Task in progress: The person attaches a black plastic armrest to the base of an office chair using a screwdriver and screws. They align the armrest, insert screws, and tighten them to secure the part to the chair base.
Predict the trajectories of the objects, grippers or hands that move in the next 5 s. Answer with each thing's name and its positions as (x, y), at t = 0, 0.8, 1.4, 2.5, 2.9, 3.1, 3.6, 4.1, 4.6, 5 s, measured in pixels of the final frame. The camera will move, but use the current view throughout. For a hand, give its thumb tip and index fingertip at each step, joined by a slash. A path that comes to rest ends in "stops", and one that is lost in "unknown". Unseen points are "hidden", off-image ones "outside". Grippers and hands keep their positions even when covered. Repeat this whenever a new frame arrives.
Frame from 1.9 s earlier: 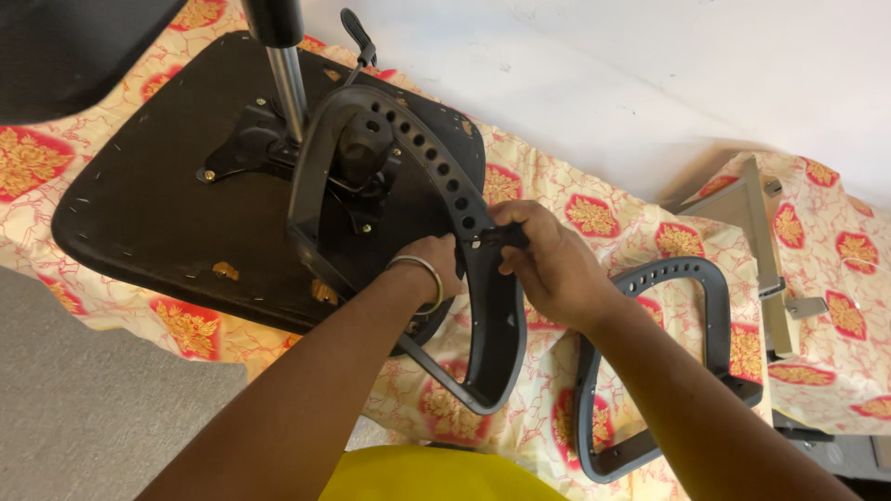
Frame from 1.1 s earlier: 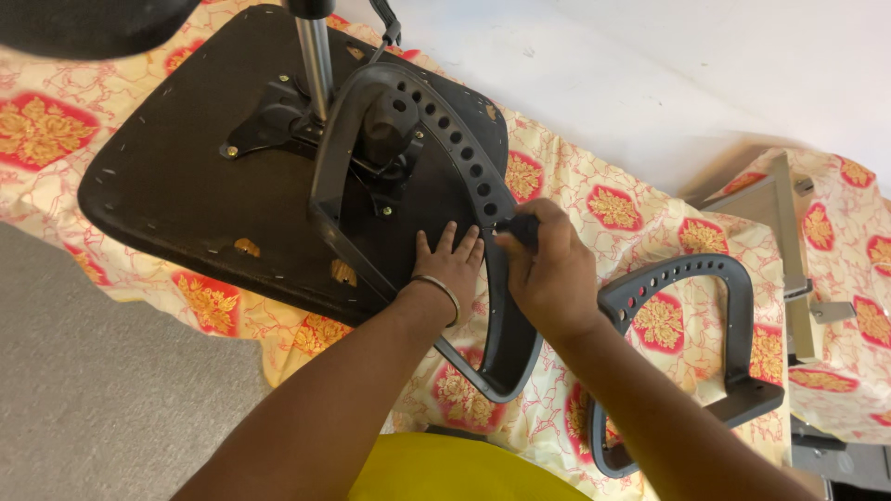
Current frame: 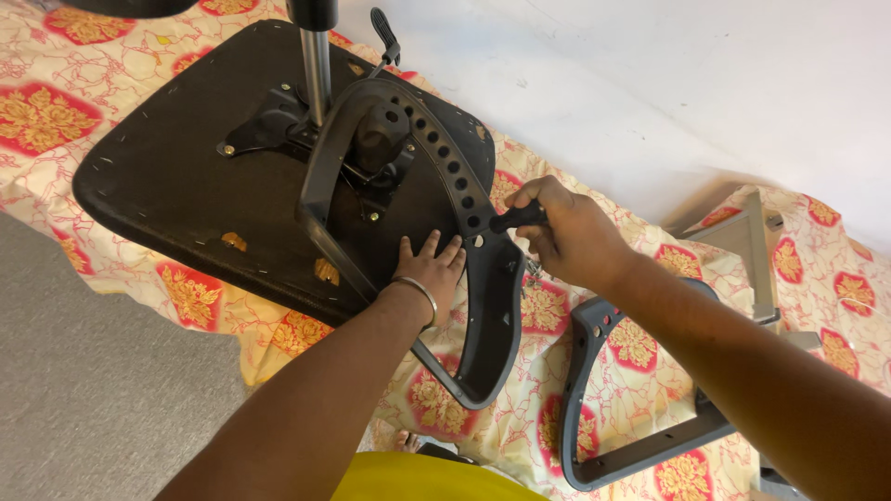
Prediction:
black-handled screwdriver: (512, 218) (485, 285) (439, 305) (449, 294) (439, 251) (436, 243) (422, 200) (424, 183) stops
small dark screw: hidden hidden hidden (547, 270) (574, 257) (568, 239) (533, 180) (464, 158) (449, 164) hidden
left hand: (445, 315)/(461, 249) (475, 251)/(486, 269) (459, 285)/(448, 288) (473, 275)/(467, 285) (465, 234)/(460, 243) (462, 217)/(456, 228) (443, 197)/(438, 184) (444, 182)/(441, 154) (446, 152)/(447, 170) (443, 154)/(445, 177)
right hand: (523, 228)/(527, 201) (513, 320)/(496, 289) (517, 270)/(517, 259) (555, 271)/(555, 274) (577, 259)/(575, 257) (571, 245)/(569, 240) (537, 183)/(536, 178) (473, 162)/(470, 158) (458, 170)/(456, 160) (449, 167)/(453, 146)

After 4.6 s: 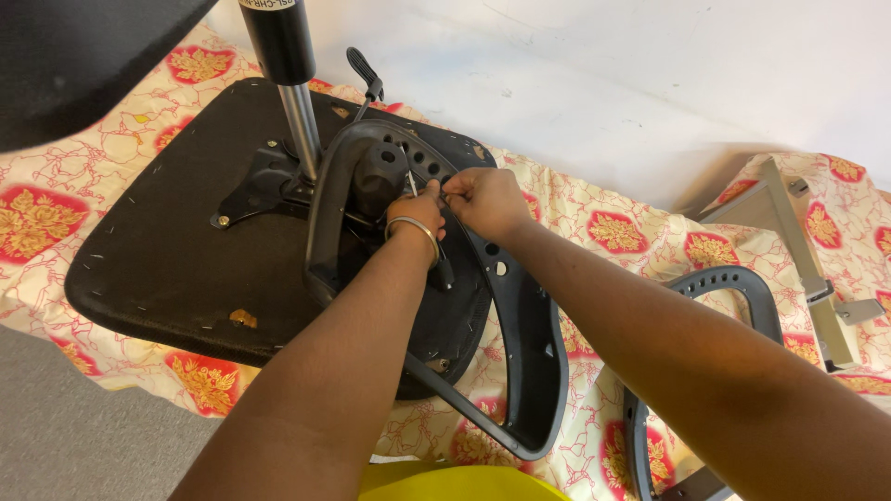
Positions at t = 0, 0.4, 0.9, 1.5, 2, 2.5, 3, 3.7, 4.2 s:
black plastic armrest with holes: (489, 244) (489, 244) (489, 244) (489, 244) (484, 238) (499, 207) (477, 227) (490, 228) (490, 228)
black-handled screwdriver: (425, 220) (425, 218) (430, 221) (424, 228) (413, 246) (408, 258) (423, 258) (404, 260) (403, 261)
left hand: (437, 179)/(442, 196) (434, 181)/(440, 204) (438, 197)/(443, 204) (435, 199)/(440, 207) (432, 234)/(432, 237) (427, 242)/(428, 245) (441, 235)/(444, 233) (420, 236)/(420, 237) (421, 234)/(422, 241)
right hand: (453, 197)/(449, 187) (443, 195)/(443, 174) (444, 197)/(448, 199) (506, 190)/(506, 187) (480, 241)/(484, 227) (498, 208)/(500, 190) (470, 219)/(467, 198) (423, 246)/(427, 244) (434, 259)/(438, 252)

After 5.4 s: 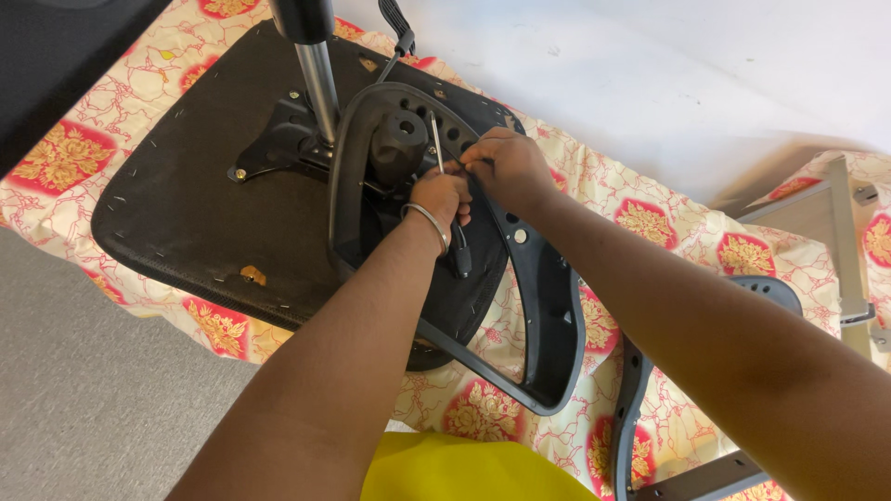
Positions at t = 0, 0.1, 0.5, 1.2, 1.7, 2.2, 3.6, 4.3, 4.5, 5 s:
black-handled screwdriver: (448, 199) (448, 198) (449, 200) (449, 202) (451, 200) (449, 199) (515, 215) (521, 185) (519, 169) (509, 137)
left hand: (466, 193)/(467, 170) (467, 193)/(466, 168) (468, 193)/(465, 167) (468, 196)/(473, 172) (471, 195)/(475, 171) (469, 192)/(469, 175) (457, 164)/(458, 158) (452, 159)/(457, 157) (453, 158)/(456, 156) (457, 162)/(461, 166)
right hand: (472, 165)/(466, 157) (474, 166)/(468, 160) (475, 168)/(471, 159) (469, 165)/(471, 154) (471, 164)/(475, 154) (483, 171)/(482, 151) (531, 253)/(524, 203) (555, 222)/(524, 184) (555, 198)/(520, 165) (527, 145)/(530, 114)

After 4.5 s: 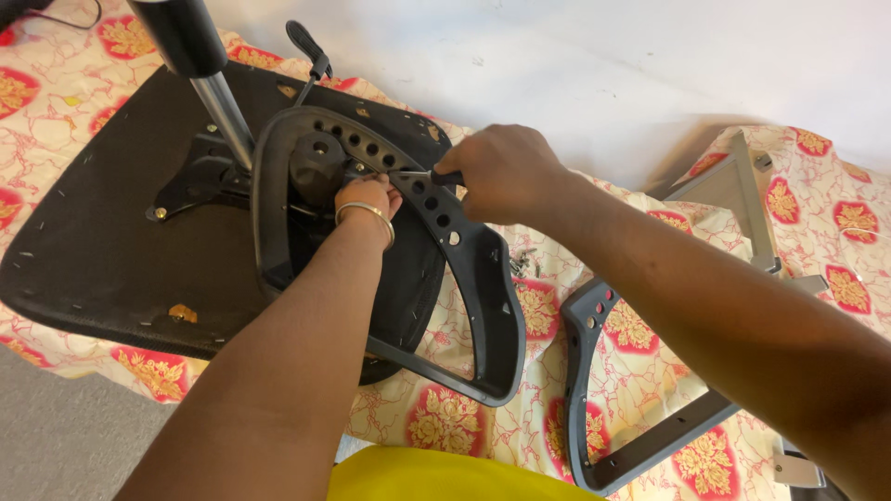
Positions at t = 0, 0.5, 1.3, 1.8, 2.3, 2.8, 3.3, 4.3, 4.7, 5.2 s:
black-handled screwdriver: (441, 177) (426, 148) (446, 157) (436, 144) (436, 143) (417, 128) (404, 122) (366, 140) (351, 148) (387, 124)
right hand: (478, 200)/(442, 173) (443, 154)/(443, 125) (471, 156)/(475, 135) (446, 136)/(449, 122) (458, 149)/(452, 112) (417, 136)/(449, 102) (390, 130)/(410, 92) (329, 187)/(287, 167) (339, 170)/(326, 126) (371, 142)/(378, 92)

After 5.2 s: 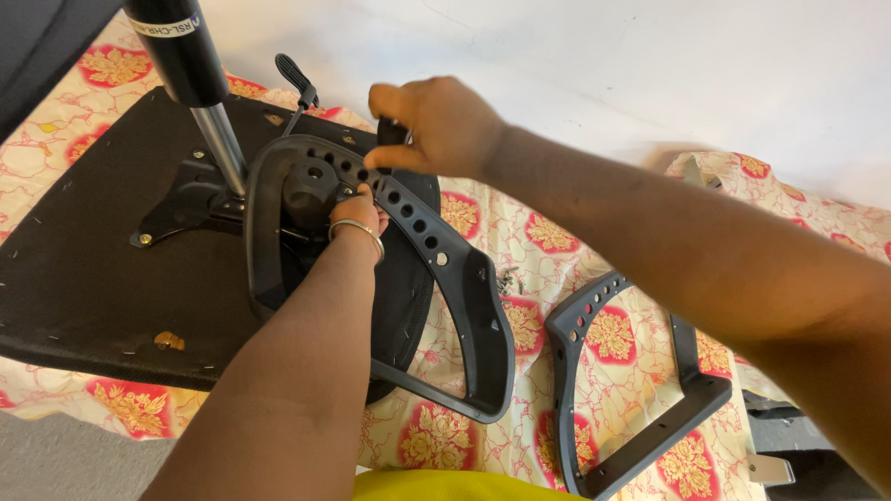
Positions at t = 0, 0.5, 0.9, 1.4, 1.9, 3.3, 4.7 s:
black-handled screwdriver: (387, 146) (392, 149) (393, 181) (406, 202) (417, 222) (413, 193) (430, 190)
left hand: (364, 186)/(376, 204) (363, 186)/(377, 200) (366, 186)/(377, 202) (370, 185)/(383, 201) (367, 183)/(382, 195) (376, 178)/(391, 191) (375, 181)/(391, 200)
right hand: (372, 163)/(378, 117) (378, 140)/(398, 106) (382, 203)/(384, 161) (380, 251)/(380, 208) (444, 263)/(449, 259) (442, 225)/(419, 203) (440, 185)/(439, 186)

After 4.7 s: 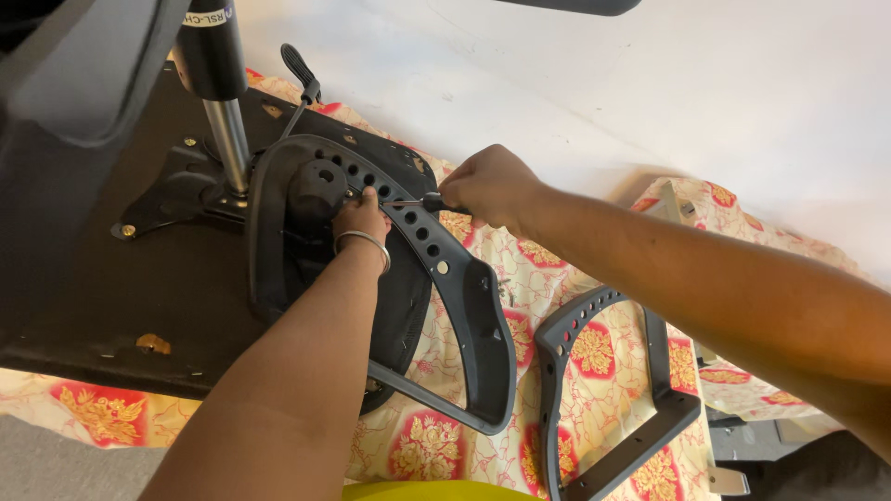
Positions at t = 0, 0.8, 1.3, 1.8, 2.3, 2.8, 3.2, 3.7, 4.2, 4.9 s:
right hand: (447, 197)/(444, 197) (446, 219)/(440, 216) (467, 220)/(440, 197) (451, 202)/(445, 205) (473, 224)/(442, 210) (459, 207)/(450, 198) (453, 227)/(436, 218) (458, 219)/(439, 202) (448, 202)/(440, 203) (459, 222)/(431, 208)

